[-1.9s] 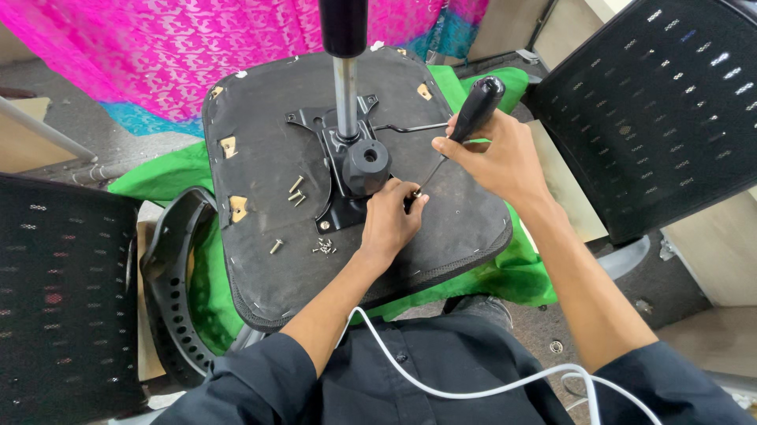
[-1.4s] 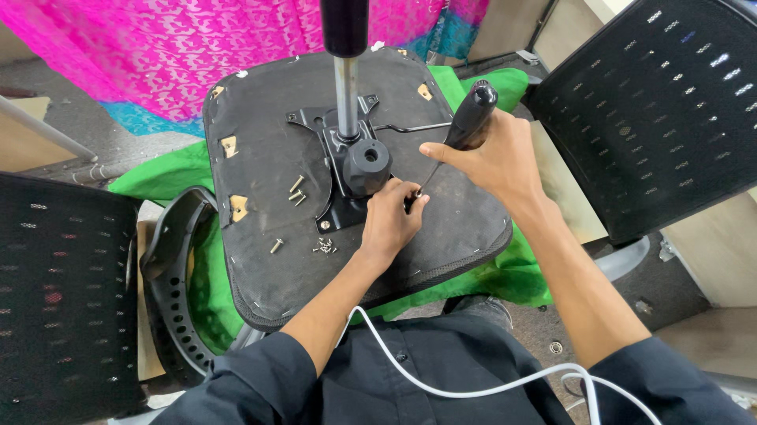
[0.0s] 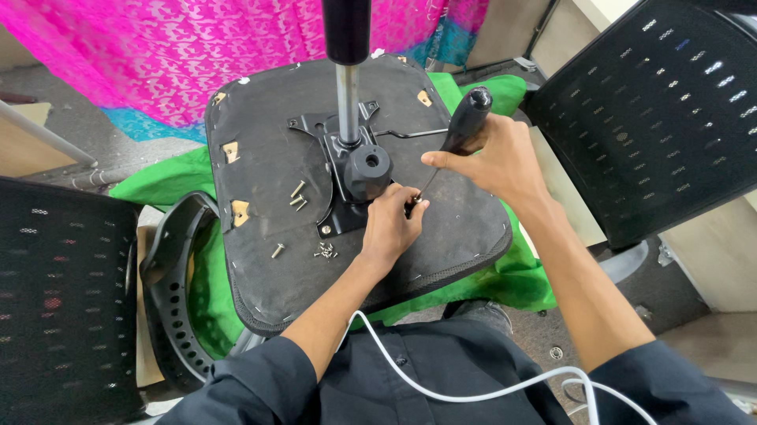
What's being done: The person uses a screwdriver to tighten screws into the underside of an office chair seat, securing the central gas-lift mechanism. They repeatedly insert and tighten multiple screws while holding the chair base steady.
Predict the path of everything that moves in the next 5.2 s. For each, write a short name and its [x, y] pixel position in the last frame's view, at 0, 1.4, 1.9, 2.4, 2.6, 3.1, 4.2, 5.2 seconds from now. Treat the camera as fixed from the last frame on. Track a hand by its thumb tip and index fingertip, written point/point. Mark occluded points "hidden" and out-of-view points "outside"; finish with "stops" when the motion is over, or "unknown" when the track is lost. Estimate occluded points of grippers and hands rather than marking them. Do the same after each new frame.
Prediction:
right hand: [427, 164]/[455, 149] [430, 162]/[452, 145] [438, 159]/[443, 125] [424, 163]/[460, 154] [429, 156]/[442, 131] [430, 160]/[459, 146] [432, 166]/[434, 137] [435, 157]/[449, 134]

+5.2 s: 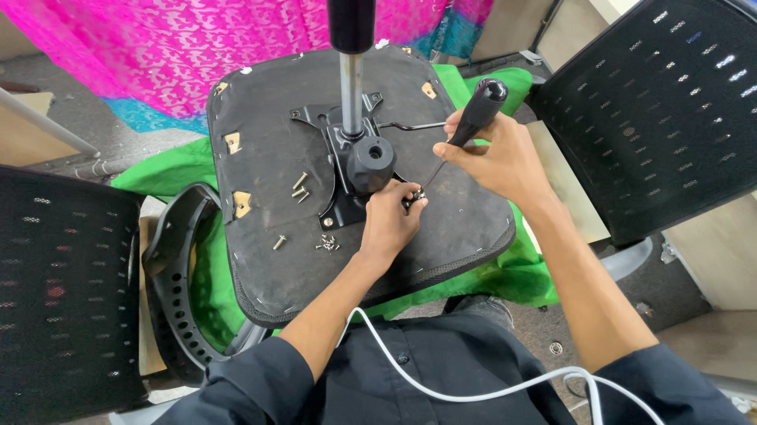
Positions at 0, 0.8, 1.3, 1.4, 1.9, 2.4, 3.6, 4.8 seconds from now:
right hand: [437, 150]/[452, 127] [437, 151]/[454, 131] [437, 150]/[443, 119] [439, 154]/[444, 130] [438, 157]/[459, 142] [438, 151]/[453, 128] [438, 154]/[448, 133] [438, 157]/[444, 135]

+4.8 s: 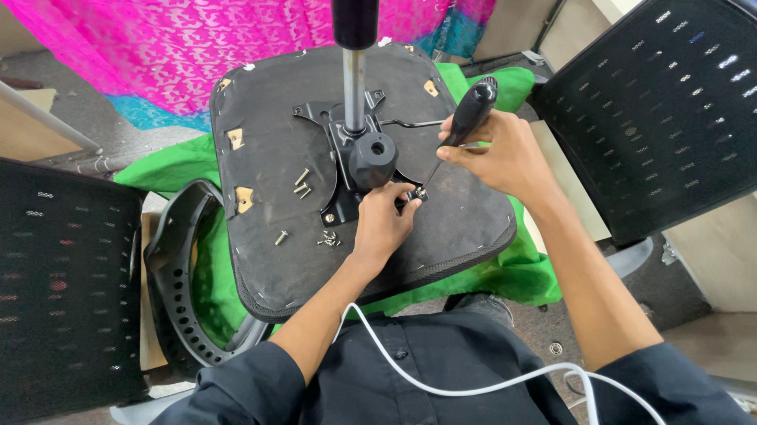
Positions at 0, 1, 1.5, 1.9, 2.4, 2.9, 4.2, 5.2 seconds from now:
right hand: [440, 155]/[446, 133] [437, 149]/[452, 131] [440, 150]/[445, 120] [437, 150]/[445, 120] [442, 154]/[445, 123] [439, 157]/[452, 134] [443, 145]/[465, 125] [477, 147]/[467, 122]

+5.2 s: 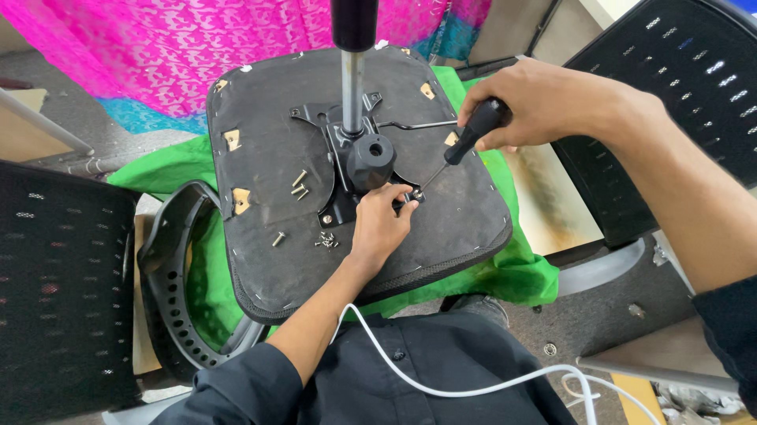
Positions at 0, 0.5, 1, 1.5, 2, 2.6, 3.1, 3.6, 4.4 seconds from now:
right hand: [474, 149]/[464, 125] [457, 145]/[479, 109] [454, 120]/[492, 125] [466, 135]/[471, 104] [470, 142]/[466, 108] [450, 136]/[476, 110] [451, 141]/[477, 112] [450, 141]/[466, 121] [453, 149]/[459, 110]

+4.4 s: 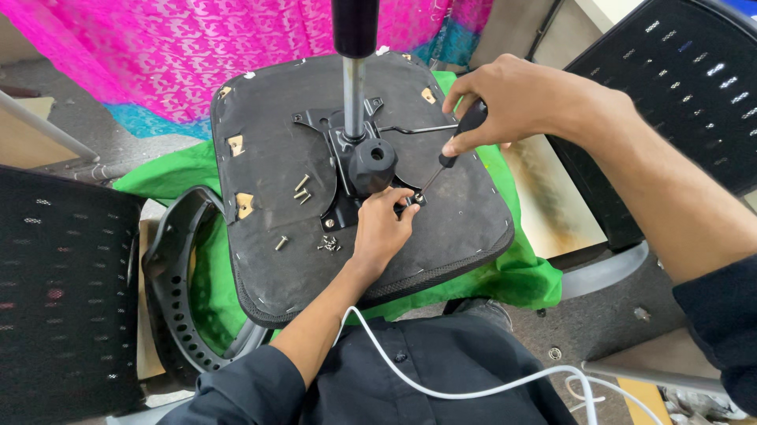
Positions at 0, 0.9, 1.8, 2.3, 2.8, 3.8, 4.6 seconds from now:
right hand: [454, 154]/[460, 115] [451, 143]/[471, 124] [465, 153]/[454, 120] [467, 159]/[449, 127] [462, 163]/[450, 118] [458, 168]/[456, 127] [457, 158]/[469, 144]

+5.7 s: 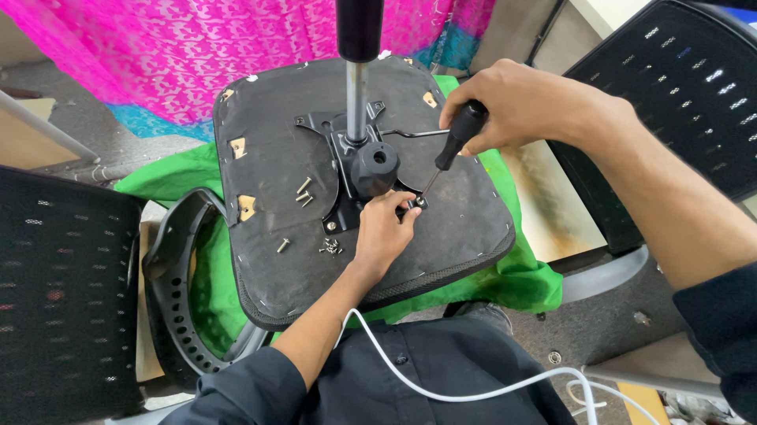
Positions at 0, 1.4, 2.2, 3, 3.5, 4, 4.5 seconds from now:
right hand: [464, 157]/[447, 123] [451, 155]/[469, 140] [444, 163]/[451, 118] [460, 159]/[446, 130] [468, 160]/[453, 136] [461, 166]/[443, 131] [451, 158]/[464, 133]

